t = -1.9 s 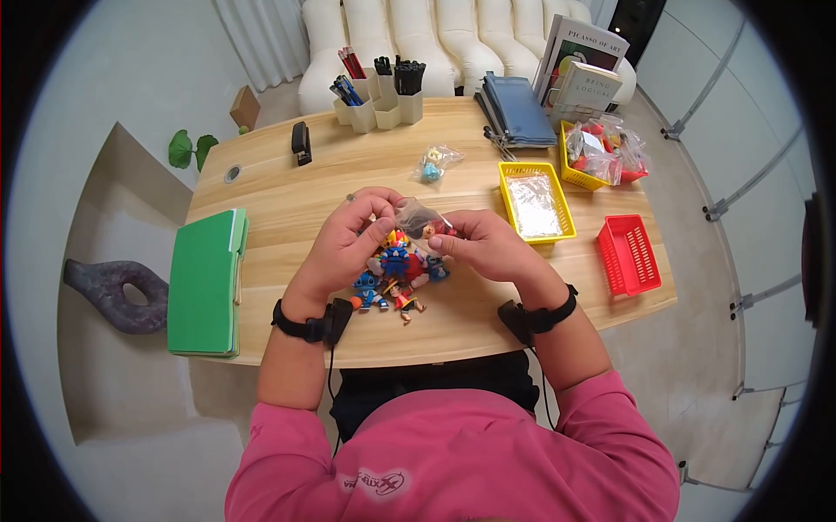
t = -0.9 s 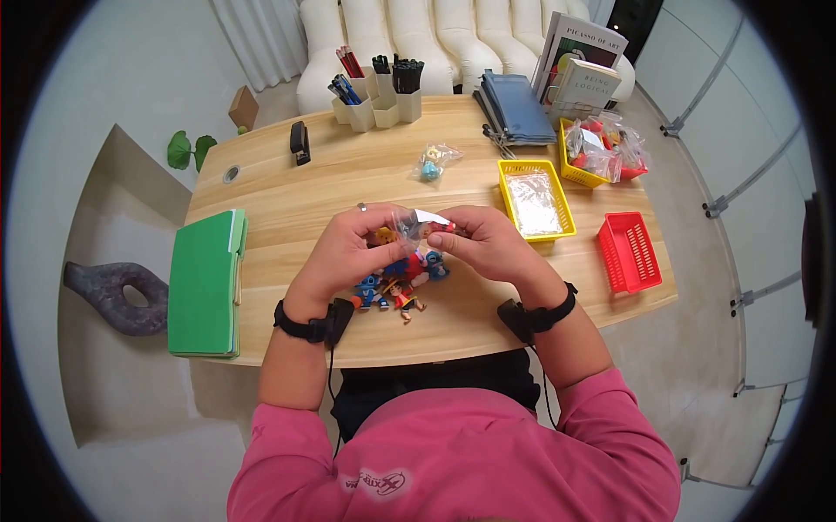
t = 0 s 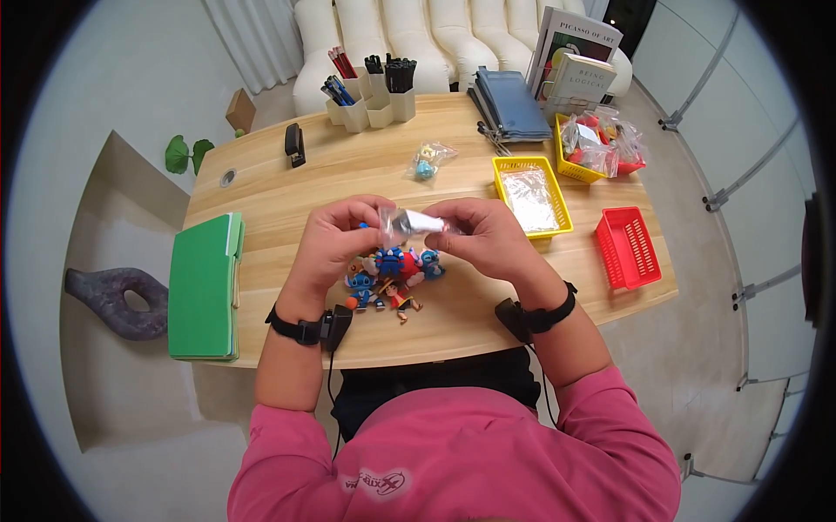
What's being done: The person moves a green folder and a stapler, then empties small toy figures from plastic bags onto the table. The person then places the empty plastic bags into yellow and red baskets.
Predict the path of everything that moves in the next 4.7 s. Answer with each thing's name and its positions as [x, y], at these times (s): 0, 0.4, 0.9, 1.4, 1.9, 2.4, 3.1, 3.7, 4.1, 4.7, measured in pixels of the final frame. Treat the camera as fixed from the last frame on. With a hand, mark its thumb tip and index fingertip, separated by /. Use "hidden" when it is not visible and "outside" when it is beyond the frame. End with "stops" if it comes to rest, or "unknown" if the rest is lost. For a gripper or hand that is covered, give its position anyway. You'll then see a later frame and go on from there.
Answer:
clear plastic bag with white label: [411, 224] [418, 212] [414, 211] [428, 213] [443, 176] [405, 240] [417, 239] [427, 231] stops
black-haired toy figure in red: [418, 224] [423, 214] [415, 214] [380, 211] [388, 212] stops
left hand: [388, 240]/[393, 217] [396, 229]/[400, 216] [391, 228]/[392, 226] [350, 208]/[357, 207] [345, 220]/[347, 225] [393, 224]/[397, 217] [408, 250]/[406, 234] [409, 260]/[408, 249] [395, 237]/[392, 235] [387, 224]/[391, 227]
right hand: [430, 240]/[424, 220] [432, 220]/[423, 210] [430, 222]/[422, 205] [431, 233]/[422, 209] [460, 192]/[452, 190] [424, 243]/[419, 231] [422, 246]/[423, 235] [436, 213]/[432, 205] [444, 201]/[439, 201] [443, 207]/[437, 205]

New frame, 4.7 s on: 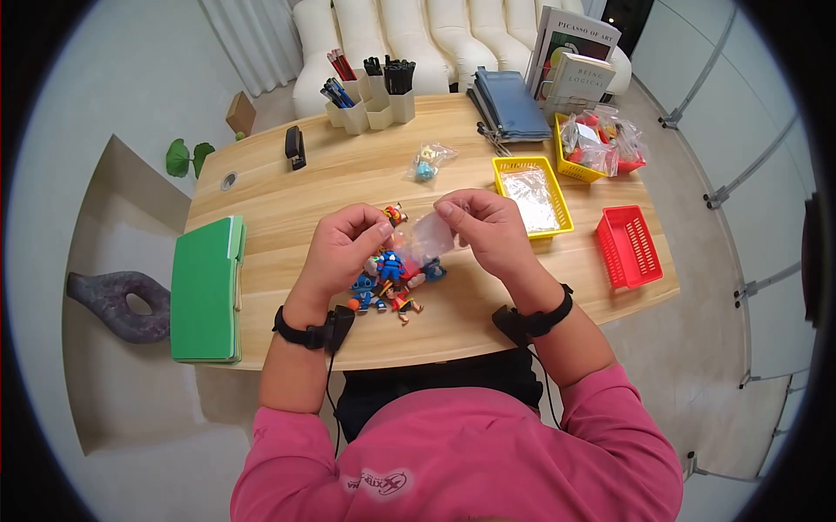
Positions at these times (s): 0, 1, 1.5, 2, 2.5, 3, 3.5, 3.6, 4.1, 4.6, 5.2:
clear plastic bag with white label: [426, 239] [432, 243] [434, 242] [424, 238] [417, 257] [408, 223] [415, 252] [413, 250] [522, 175] [526, 195] [523, 193]
left hand: [387, 226]/[391, 229] [399, 241]/[402, 244] [388, 229]/[391, 233] [391, 235]/[389, 239] [400, 241]/[407, 242] [388, 226]/[391, 230] [395, 231]/[398, 234] [390, 225]/[395, 231] [359, 207]/[368, 215] [367, 211]/[374, 218] [359, 206]/[367, 216]
right hand: [443, 208]/[437, 206] [444, 208]/[440, 203] [445, 208]/[441, 202] [453, 201]/[442, 214] [435, 220]/[429, 220] [430, 239]/[432, 232] [425, 265]/[414, 243] [419, 272]/[407, 246] [536, 179]/[537, 186] [545, 184]/[555, 174] [413, 183]/[417, 169]

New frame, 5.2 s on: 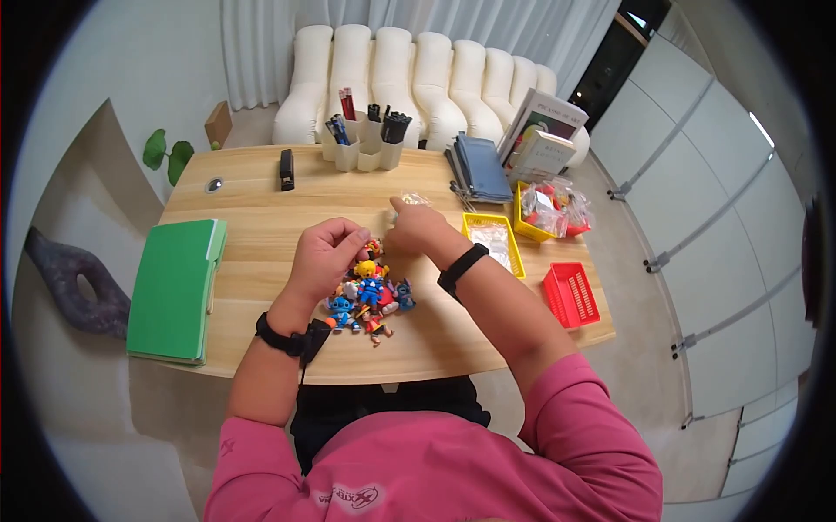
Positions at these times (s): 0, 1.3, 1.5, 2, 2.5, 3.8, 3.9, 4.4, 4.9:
clear plastic zip bag: [411, 202] [399, 256] [404, 253] [405, 253] [406, 250] [423, 218] [419, 221] [394, 258] [389, 275]
blonde toy figure in turquoise dress: [410, 202] [408, 265] [414, 259] [412, 256] [410, 251] [343, 238] [346, 240] [366, 230] [366, 230]
left hand: [363, 231]/[366, 241] [379, 261]/[376, 258] [380, 265]/[378, 253] [382, 258]/[386, 249] [382, 257]/[385, 256] [323, 237]/[319, 239] [327, 245]/[323, 249] [382, 252]/[382, 253] [384, 248]/[378, 259]
right hand: [397, 224]/[400, 212] [425, 281]/[432, 269] [428, 274]/[437, 263] [427, 273]/[434, 263] [425, 266]/[431, 238] [456, 242]/[457, 217] [451, 245]/[452, 220] [416, 276]/[408, 252] [409, 286]/[397, 281]

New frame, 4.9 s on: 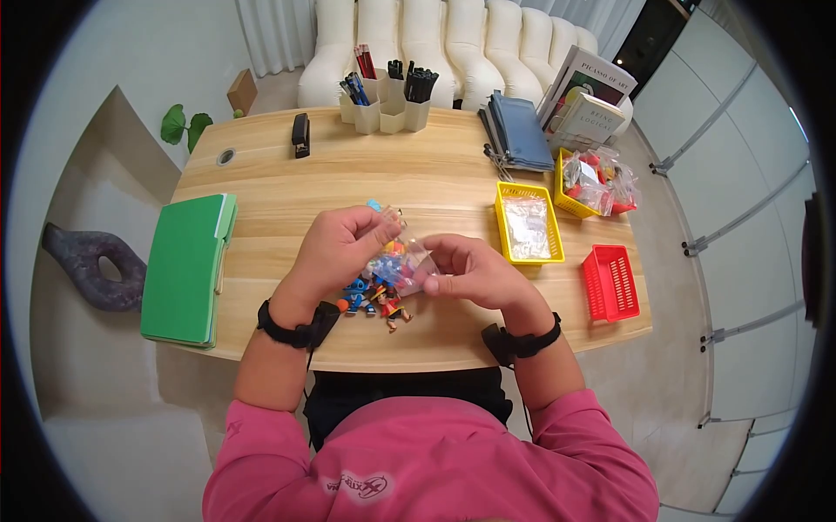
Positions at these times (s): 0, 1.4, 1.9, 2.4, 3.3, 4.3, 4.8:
clear plastic zip bag: [402, 260] [440, 242] [441, 246] [435, 251] [439, 215] [530, 222] [525, 223]
left hand: [397, 228]/[391, 238] [413, 258]/[407, 268] [421, 277]/[420, 279] [412, 248]/[411, 249] [402, 230]/[405, 231] [396, 227]/[398, 234] [398, 228]/[400, 235]
right hand: [425, 276]/[413, 267] [459, 222]/[452, 223] [475, 218]/[463, 221] [461, 223]/[454, 224] [444, 239]/[437, 230] [543, 219]/[552, 196] [528, 254]/[528, 223]

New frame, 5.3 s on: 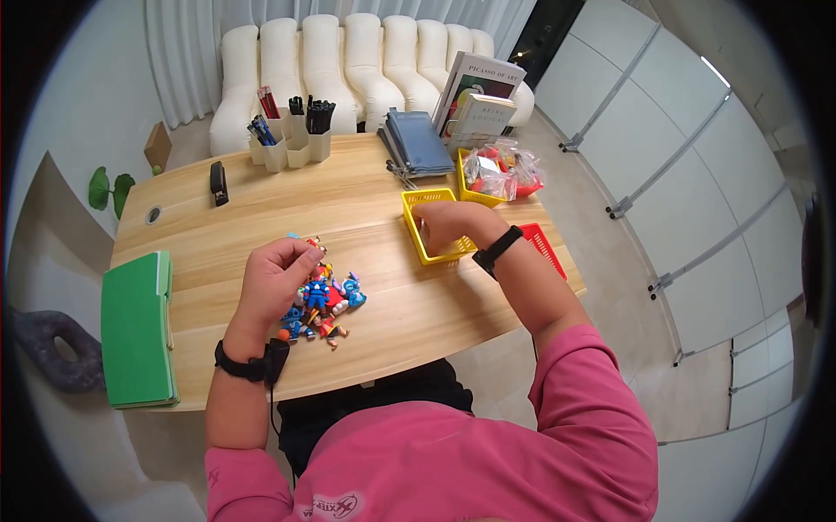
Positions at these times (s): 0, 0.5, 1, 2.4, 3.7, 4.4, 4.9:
yellow basket of bagged toys: [482, 177] [482, 177] [482, 177] [482, 177] [475, 173] [396, 176] [342, 216]
left hand: [317, 251]/[319, 259] [316, 253]/[319, 259] [316, 254]/[319, 259] [314, 250]/[317, 257] [312, 251]/[316, 259] [303, 245]/[305, 253] [295, 241]/[299, 249]
right hand: [431, 253]/[421, 229] [442, 203]/[443, 195] [507, 194]/[509, 195] [498, 194]/[498, 195] [464, 182]/[502, 161] [413, 204]/[442, 153] [338, 244]/[366, 185]

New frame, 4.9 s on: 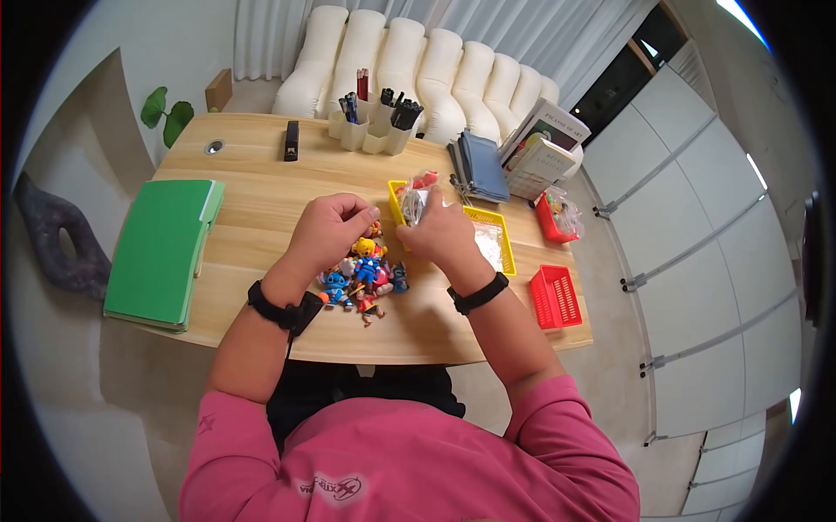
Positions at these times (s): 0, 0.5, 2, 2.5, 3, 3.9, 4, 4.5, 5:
clear plastic bag with white label: hidden [425, 212] [408, 216] [417, 217] [406, 227] [432, 185] [437, 181] [394, 204] [387, 221]
gray and white toy figure: hidden hidden [416, 223] [419, 218] [405, 226] [346, 176] [354, 192] [372, 228] [372, 228]
left hand: [375, 213]/[373, 221] [375, 213]/[373, 221] [379, 221]/[377, 207] [381, 223]/[388, 219] [378, 227]/[385, 217] [317, 170]/[324, 170] [330, 179]/[332, 182] [365, 198]/[367, 190] [371, 198]/[368, 202]
right hand: [403, 231]/[441, 188] [428, 226]/[435, 224] [414, 240]/[404, 223] [416, 230]/[408, 225] [409, 240]/[401, 225] [449, 213]/[446, 200] [458, 210]/[454, 197] [429, 224]/[422, 210] [409, 237]/[403, 222]

